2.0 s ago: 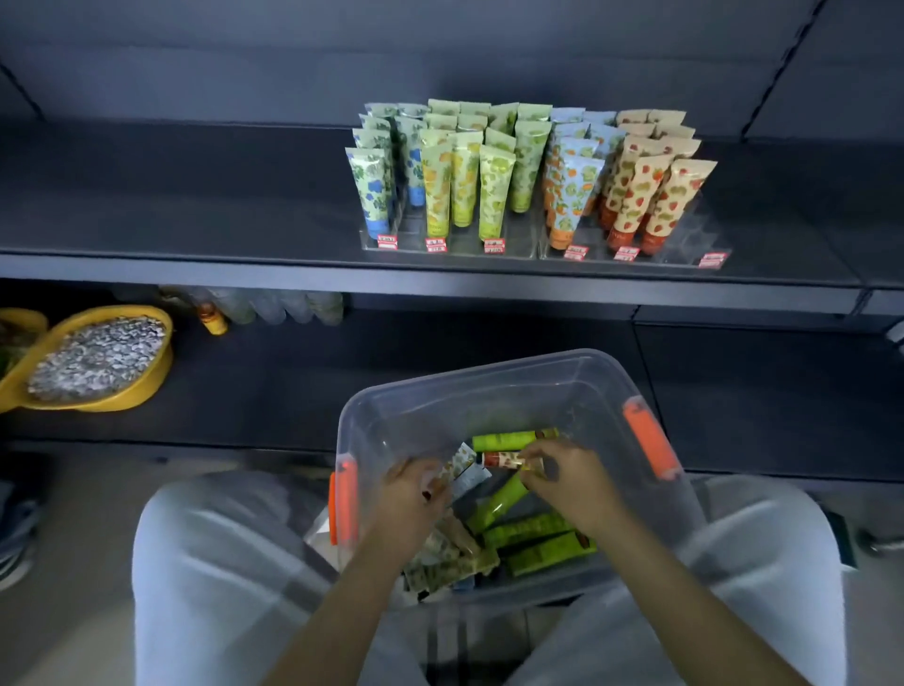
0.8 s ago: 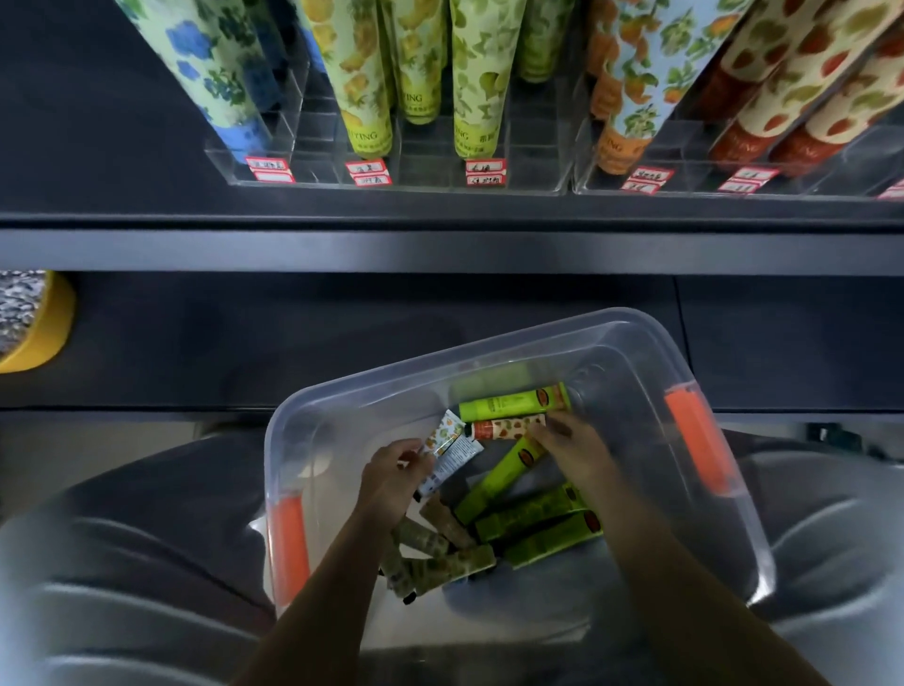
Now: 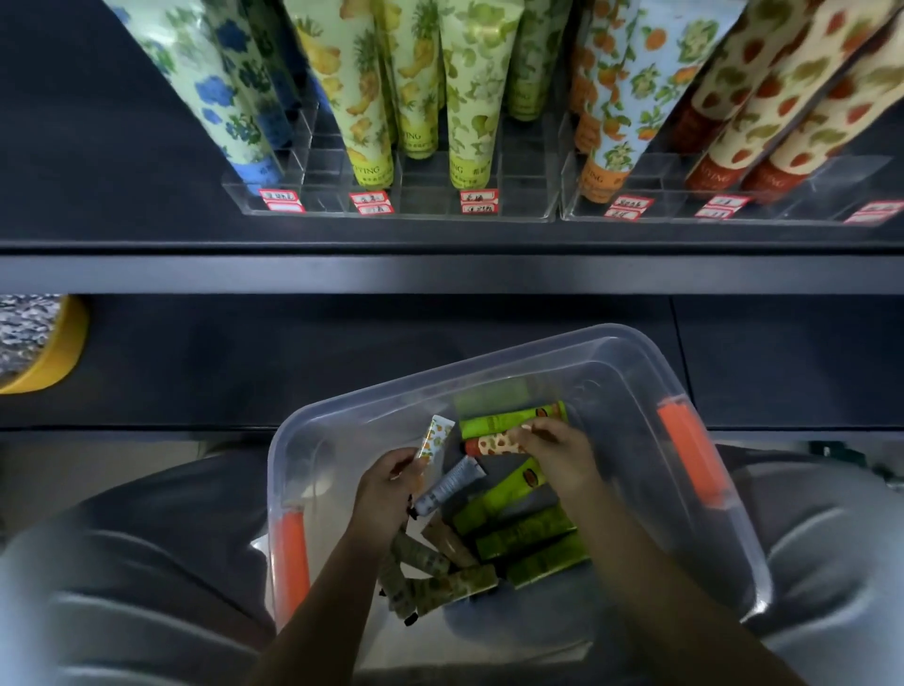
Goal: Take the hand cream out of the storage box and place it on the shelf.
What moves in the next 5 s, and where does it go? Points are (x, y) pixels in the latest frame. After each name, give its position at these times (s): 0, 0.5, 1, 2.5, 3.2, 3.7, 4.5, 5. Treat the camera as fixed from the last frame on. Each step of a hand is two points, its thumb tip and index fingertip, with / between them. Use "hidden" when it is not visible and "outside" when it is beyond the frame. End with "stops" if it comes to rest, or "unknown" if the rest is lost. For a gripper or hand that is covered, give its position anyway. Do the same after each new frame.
strawberry-print hand cream tube: (500, 444) (587, 466) (718, 520) outside outside outside stops
orange-print light blue hand cream tube: (429, 448) (427, 467) (465, 473) (815, 240) (731, 265) (661, 244) outside (778, 5)
left hand: (420, 459)/(427, 455) (423, 473)/(431, 471) (468, 495)/(474, 446) (800, 286)/(812, 227) (732, 307)/(724, 261) (649, 300)/(660, 255) (502, 292)/(470, 182) (509, 293)/(459, 207)
right hand: (512, 432)/(518, 435) (624, 446)/(616, 447) (753, 478)/(754, 458) outside outside outside unknown

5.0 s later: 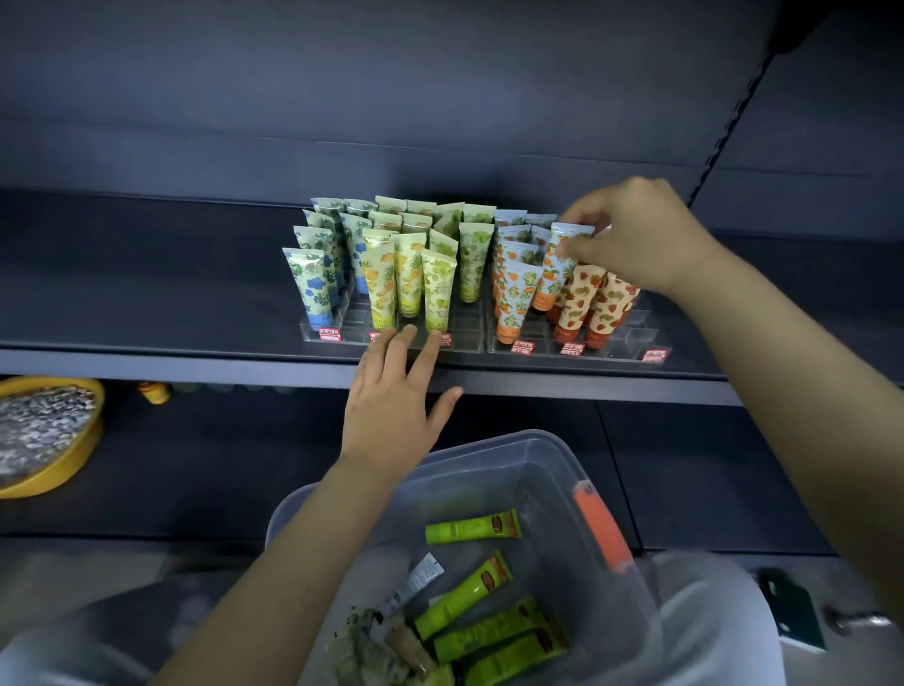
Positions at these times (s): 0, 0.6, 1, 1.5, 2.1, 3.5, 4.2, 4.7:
orange-print light blue hand cream tube: (558, 266) (547, 271) (546, 274) (540, 281) (535, 302) stops
orange-print light blue hand cream tube: (410, 586) (410, 586) (410, 586) (410, 586) (410, 586) (404, 567) (384, 578) (397, 564)
pineapple-print yellow hand cream tube: outside outside outside outside outside outside outside (428, 653)
left hand: (454, 385)/(428, 340) (449, 379)/(427, 336) (449, 377)/(429, 335) (452, 379)/(431, 334) (412, 504)/(408, 462) (395, 581)/(390, 598) (380, 601)/(374, 610) (388, 585)/(383, 586)
right hand: (557, 245)/(556, 231) (541, 252)/(543, 233) (543, 245)/(545, 232) (548, 233)/(546, 217) (486, 505)/(487, 473) (442, 644)/(443, 625) outside (439, 658)/(438, 661)

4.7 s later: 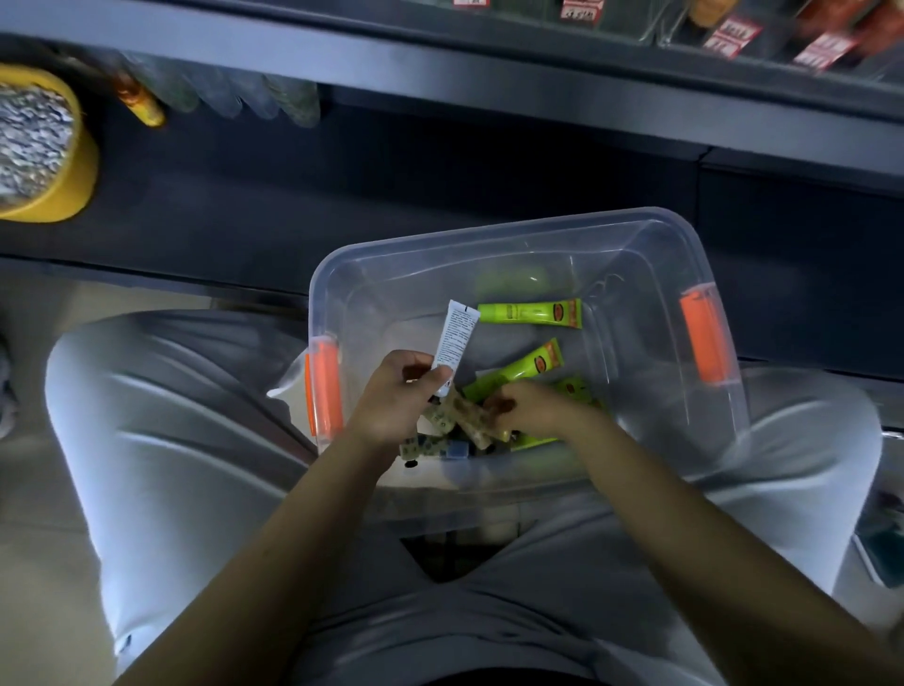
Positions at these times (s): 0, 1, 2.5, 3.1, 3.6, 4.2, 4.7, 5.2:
orange-print light blue hand cream tube: (453, 344) (478, 225) (389, 83) (460, 21) outside outside outside outside
pineapple-print yellow hand cream tube: (473, 417) (687, 243) outside outside stops
left hand: (446, 364)/(440, 364) (458, 273)/(501, 239) (377, 137)/(389, 90) (425, 109)/(435, 37) (786, 57)/outside (639, 137)/(654, 3) (638, 139)/(657, 6) (664, 92)/outside
right hand: (487, 426)/(486, 427) (703, 270)/(667, 241) outside outside outside outside outside outside

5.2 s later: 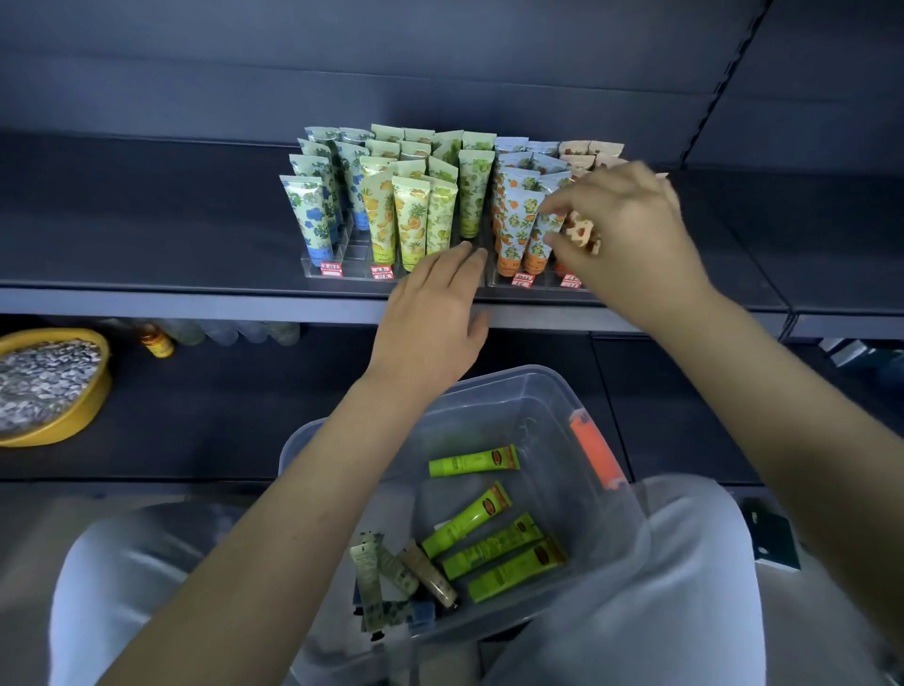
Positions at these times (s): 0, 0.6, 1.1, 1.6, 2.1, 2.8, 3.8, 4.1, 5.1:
pale green patterned hand cream tube: (369, 583) (369, 583) (369, 583) (375, 591) (416, 538) (452, 511) (487, 471) (487, 436) (474, 197)
pale green patterned hand cream tube: (394, 569) (394, 569) (394, 569) (399, 568) (403, 552) (446, 528) (419, 480) (409, 449) (397, 306)
left hand: (478, 308)/(476, 248) (398, 520)/(397, 482) (394, 542)/(374, 513) (383, 538)/(376, 522) (391, 509)/(394, 503) (420, 454)/(425, 450) (408, 443)/(415, 445) (393, 407)/(409, 413) (398, 267)/(411, 266)
right hand: (551, 232)/(547, 209) (474, 516)/(473, 493) (460, 519)/(461, 502) (461, 513)/(464, 496) (450, 515)/(450, 494) (450, 500)/(428, 499) (499, 454)/(462, 452) (501, 406)/(461, 409) (497, 164)/(504, 152)

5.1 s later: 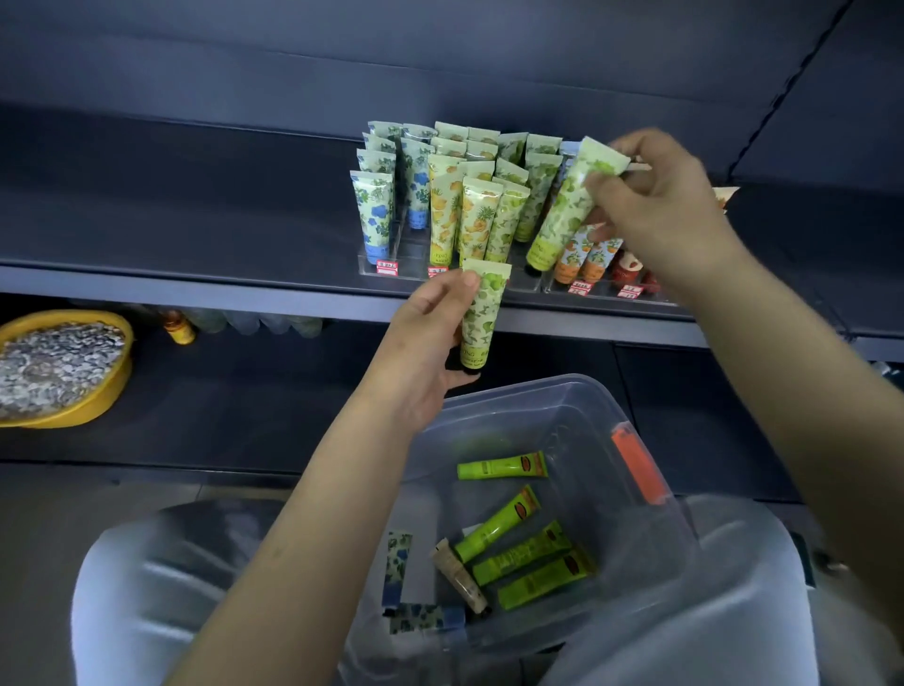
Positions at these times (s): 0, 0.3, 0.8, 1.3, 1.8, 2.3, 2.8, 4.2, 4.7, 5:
pale green patterned hand cream tube: (571, 205) (551, 188) (535, 210) (538, 207) (544, 179) stops
pale green patterned hand cream tube: (480, 314) (471, 311) (476, 310) (467, 289) (482, 274) (553, 210) (543, 226) stops
blueberry-print hand cream tube: (395, 570) (395, 570) (395, 570) (395, 570) (395, 570) (395, 570) (395, 570) (395, 570) (400, 545) (421, 559)
left hand: (479, 273)/(490, 272) (459, 273)/(480, 280) (465, 290)/(487, 293) (467, 302)/(469, 276) (483, 293)/(476, 271) (411, 269)/(340, 229) (411, 264)/(356, 234) (423, 519)/(407, 483) (418, 551)/(389, 537) (420, 559)/(390, 547)
right hand: (589, 171)/(598, 160) (565, 158)/(560, 141) (540, 176)/(540, 161) (559, 164)/(547, 152) (484, 254)/(483, 233) (560, 170)/(561, 144) (546, 187)/(552, 166) (513, 520)/(514, 493) (470, 577)/(469, 559) (460, 566)/(457, 558)

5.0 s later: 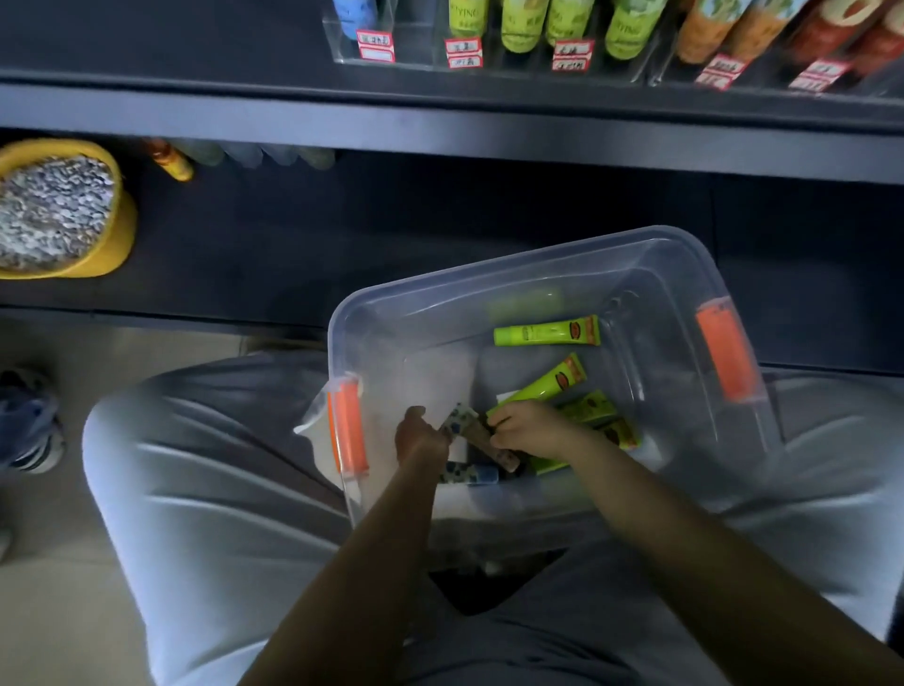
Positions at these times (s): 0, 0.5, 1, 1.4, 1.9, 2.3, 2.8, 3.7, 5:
blueberry-print hand cream tube: (452, 426) (437, 412) (429, 389) (447, 352) (431, 277) outside outside outside outside
strawberry-print hand cream tube: (489, 446) (485, 442) (491, 433) (557, 377) (628, 303) (631, 115) (602, 23) (652, 27) outside
left hand: (450, 426)/(421, 411) (436, 407)/(431, 407) (431, 381)/(424, 375) (447, 356)/(439, 332) (431, 272)/(425, 224) outside outside outside outside
right hand: (492, 439)/(489, 429) (489, 440)/(486, 434) (491, 430)/(487, 429) (565, 370)/(521, 339) (655, 232)/(576, 221) (651, 41)/(621, 46) outside outside outside

